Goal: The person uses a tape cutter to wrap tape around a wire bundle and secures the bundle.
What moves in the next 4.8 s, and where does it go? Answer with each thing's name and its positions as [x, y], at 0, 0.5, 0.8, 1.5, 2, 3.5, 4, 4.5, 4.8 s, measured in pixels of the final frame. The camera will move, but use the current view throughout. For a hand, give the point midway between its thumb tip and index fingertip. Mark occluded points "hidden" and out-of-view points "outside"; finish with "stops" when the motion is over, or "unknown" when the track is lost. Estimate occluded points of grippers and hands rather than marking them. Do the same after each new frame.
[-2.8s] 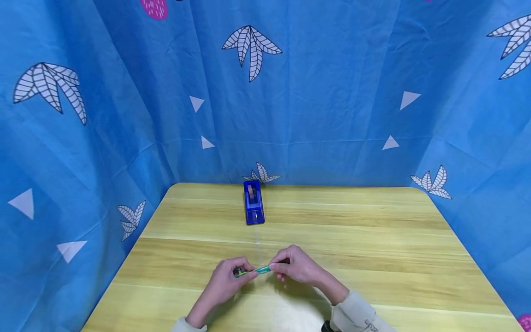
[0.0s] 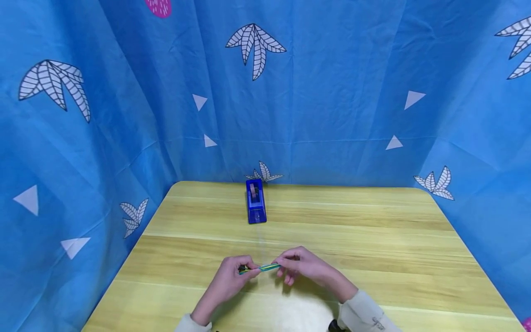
left hand: [262, 272] [262, 271] [261, 270] [262, 269] [265, 269] [262, 267] [264, 261] stops

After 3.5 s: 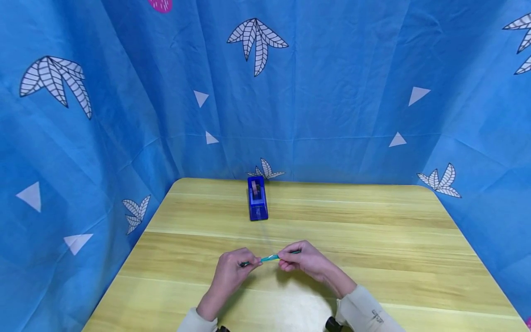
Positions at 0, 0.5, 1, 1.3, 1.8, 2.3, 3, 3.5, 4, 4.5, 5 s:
left hand: [263, 264] [266, 258] [263, 262] [263, 259] [262, 258] [265, 257] [258, 259] [257, 256] [258, 257] [258, 250] [257, 257]
right hand: [279, 257] [281, 254] [282, 254] [281, 253] [281, 254] [282, 253] [275, 253] [275, 246] stops

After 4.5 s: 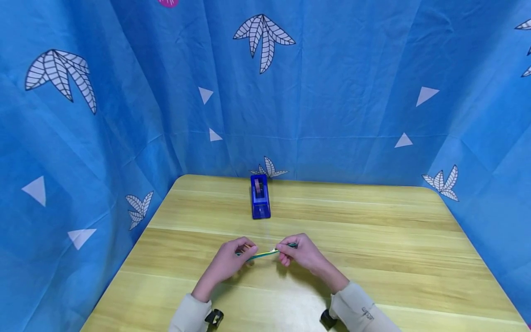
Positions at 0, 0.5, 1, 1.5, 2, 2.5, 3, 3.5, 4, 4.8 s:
green and yellow wire bundle: [266, 253] [267, 251] [268, 250] [269, 250] [267, 248] [267, 247] [266, 243] stops
right hand: [277, 249] [276, 247] [279, 240] [279, 248] [279, 248] [277, 246] [276, 241] [277, 243] [276, 241] [278, 234]

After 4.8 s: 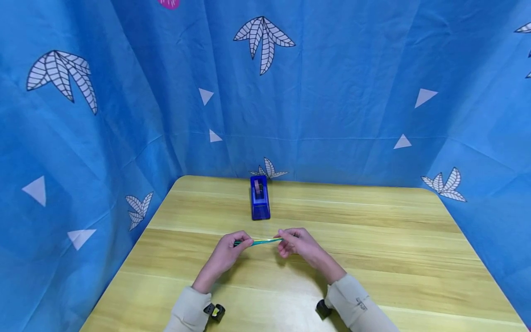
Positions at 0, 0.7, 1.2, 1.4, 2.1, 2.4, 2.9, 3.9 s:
left hand: [255, 242] [255, 238] [252, 241] [252, 241] [252, 237] [250, 229] [251, 236] [251, 234]

